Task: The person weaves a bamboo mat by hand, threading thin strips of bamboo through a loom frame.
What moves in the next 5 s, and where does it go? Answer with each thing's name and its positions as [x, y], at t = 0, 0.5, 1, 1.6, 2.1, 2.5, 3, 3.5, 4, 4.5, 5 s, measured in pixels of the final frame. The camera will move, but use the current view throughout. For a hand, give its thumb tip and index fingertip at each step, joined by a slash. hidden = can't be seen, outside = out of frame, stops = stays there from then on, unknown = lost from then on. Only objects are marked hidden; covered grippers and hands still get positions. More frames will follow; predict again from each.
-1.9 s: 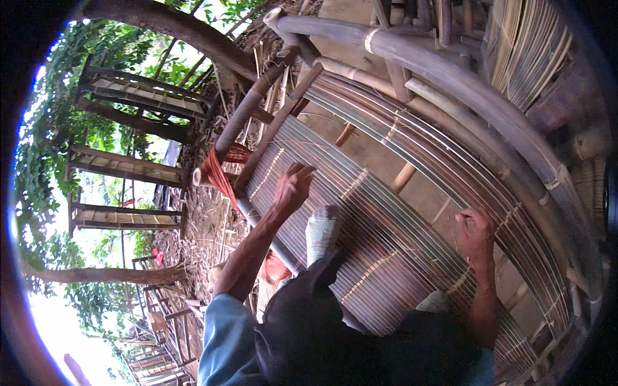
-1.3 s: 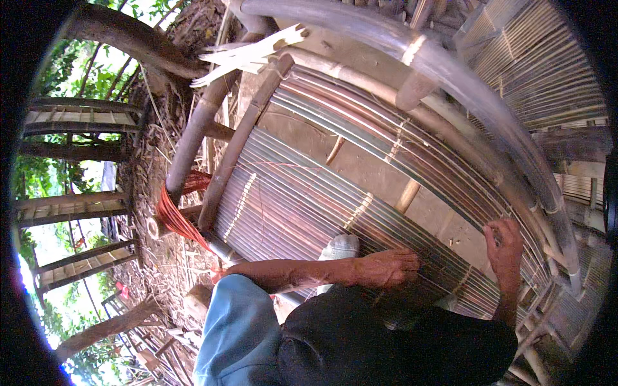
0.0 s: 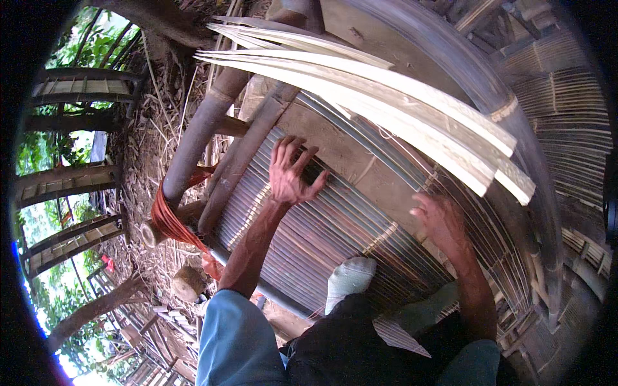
thin bamboo binding strip: [323, 181] [328, 205] [269, 211] [317, 193] [337, 193] [287, 185] [368, 176] [379, 183] [316, 196] [280, 222] [342, 191]
left hand: [326, 175]/[316, 154] [321, 191]/[319, 183] [169, 204]/[178, 198] [280, 196]/[268, 179] [329, 205]/[325, 200] [159, 183]/[163, 177] [361, 161]/[360, 154] [362, 180]/[372, 151] [239, 203]/[234, 199] [195, 247]/[183, 235] [320, 198]/[317, 195]
right hand: [414, 213]/[419, 203] [371, 197]/[378, 209] [375, 196]/[377, 203] [357, 190]/[364, 175] [366, 186]/[370, 186] [370, 183]/[372, 184] [366, 174]/[365, 170] [380, 190]/[375, 189] [386, 183]/[385, 181] [382, 178]/[384, 167] [369, 184]/[364, 183]

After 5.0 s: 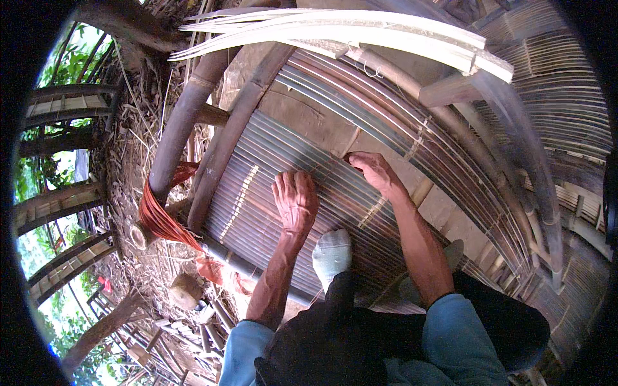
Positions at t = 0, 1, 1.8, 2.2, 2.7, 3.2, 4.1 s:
long dark green bamboo slat: [454, 202] [454, 202] [439, 192] [441, 205] [441, 204] [430, 214] [467, 223]
thin bamboo binding strip: [323, 166] [267, 211] [270, 182] [270, 164] [309, 133] [361, 229] [336, 196]
left hand: [303, 178]/[300, 176] [221, 226]/[241, 236] [204, 200]/[225, 224] [206, 176]/[197, 164] [347, 150]/[343, 141] [320, 214]/[326, 202] [325, 146]/[322, 137]
right hand: [351, 159]/[345, 159] [288, 187]/[305, 191] [387, 161]/[381, 147] [385, 169]/[391, 161] [387, 164]/[393, 165] [375, 183]/[377, 181] [341, 161]/[349, 158]

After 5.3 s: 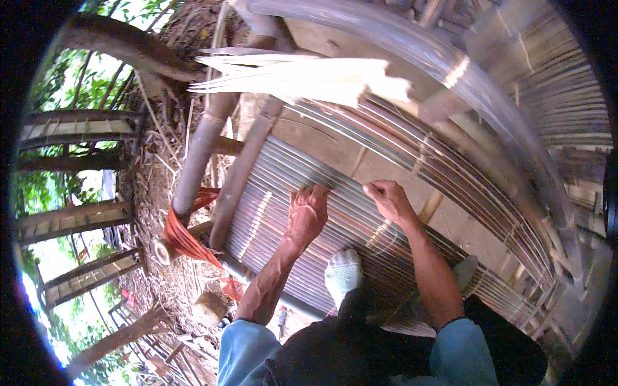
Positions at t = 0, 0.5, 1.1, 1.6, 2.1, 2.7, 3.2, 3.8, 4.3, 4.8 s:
thin bamboo binding strip: [346, 196] [270, 194] [303, 168] [339, 215] [287, 224] [338, 185] [317, 197] [304, 192] [311, 185] [311, 185]
left hand: [323, 199]/[320, 195] [140, 216]/[150, 204] [358, 159]/[351, 156] [345, 193]/[342, 154] [194, 278]/[194, 290] [327, 193]/[319, 184] [286, 208]/[293, 214] [251, 196]/[252, 207] [428, 254]/[425, 246] [432, 257]/[432, 255]
right hand: [365, 186]/[374, 195] [364, 179]/[367, 183] [360, 173]/[361, 174] [366, 180]/[364, 180] [368, 183]/[371, 180] [363, 187]/[366, 186] [364, 187]/[367, 188] [368, 190]/[374, 191] [492, 222]/[492, 215] [499, 290]/[502, 283]

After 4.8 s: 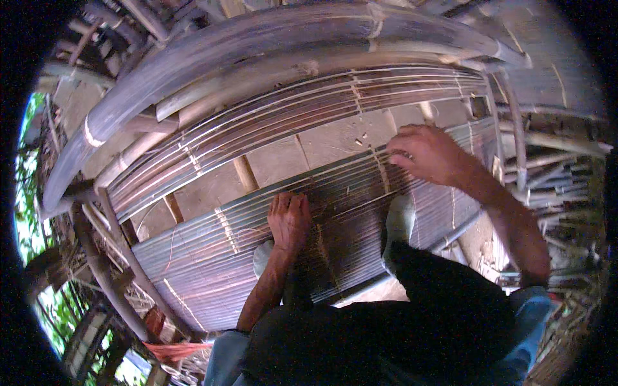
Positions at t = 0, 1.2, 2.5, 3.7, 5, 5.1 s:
thin bamboo binding strip: [323, 198] [307, 216] [254, 205] [255, 266] [301, 215] [299, 215]
left hand: [305, 200]/[301, 199] [282, 216]/[278, 220] [291, 158]/[289, 151] [225, 365]/[220, 368] [280, 240]/[295, 247] [267, 248]/[287, 261]
right hand: [400, 163]/[396, 152] [328, 168]/[333, 167] [310, 161]/[305, 158] [325, 158]/[324, 154] [324, 170]/[312, 161] [324, 169]/[313, 163]

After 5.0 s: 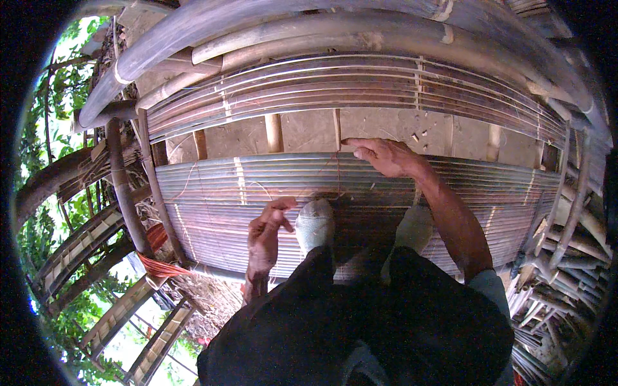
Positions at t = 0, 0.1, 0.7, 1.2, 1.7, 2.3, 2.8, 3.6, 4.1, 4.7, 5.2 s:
thin bamboo binding strip: [314, 191] [310, 191] [289, 223] [292, 234] [291, 177] stops
thin bamboo binding strip: hidden hidden hidden hidden hidden [380, 182] [430, 145] [429, 170] [389, 201] [439, 198] [444, 181]
left hand: [277, 210]/[291, 222] [258, 214]/[275, 233] [213, 251]/[232, 275] [221, 259]/[236, 283] [317, 223]/[300, 203] [281, 153]/[283, 158] [428, 141]/[426, 140] [412, 148]/[406, 151] [217, 137]/[201, 133] [426, 202]/[422, 200] [424, 258]/[426, 252]
right hand: [357, 153]/[350, 140] [356, 153]/[349, 142] [341, 155]/[346, 134] [310, 214]/[323, 203] [417, 167]/[417, 154] [435, 209]/[439, 189] [446, 147]/[447, 139] [448, 193]/[445, 190] [432, 210]/[431, 204] [416, 253]/[406, 241] [438, 134]/[438, 136]

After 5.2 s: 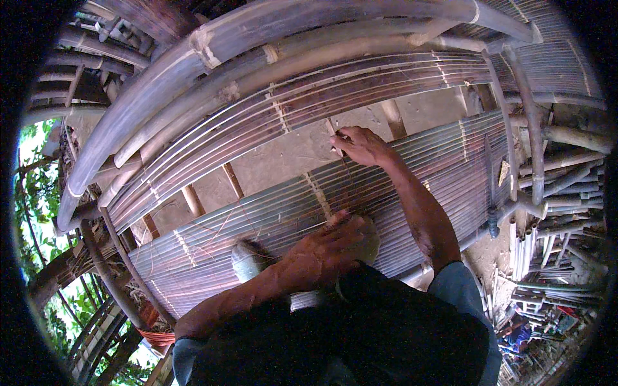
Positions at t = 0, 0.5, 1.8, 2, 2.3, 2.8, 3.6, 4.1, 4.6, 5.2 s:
thin bamboo binding strip: [348, 183] [340, 228] hidden hidden hidden hidden hidden hidden hidden hidden
left hand: [348, 265]/[348, 259] [351, 282]/[340, 276] [210, 64]/[197, 26] [201, 69]/[191, 28] [197, 75]/[192, 30] [191, 80]/[184, 40] [211, 91]/[182, 37] [182, 39]/outside [197, 15]/outside [302, 51]/outside
right hand: [332, 141]/[340, 141] [328, 224]/[329, 209] [426, 237]/[440, 234] [441, 245]/[452, 244] [456, 201]/[462, 197] [408, 118]/[416, 110] [392, 101]/[386, 106] [469, 169]/[459, 167] [454, 232]/[446, 234] [434, 166]/[429, 164]

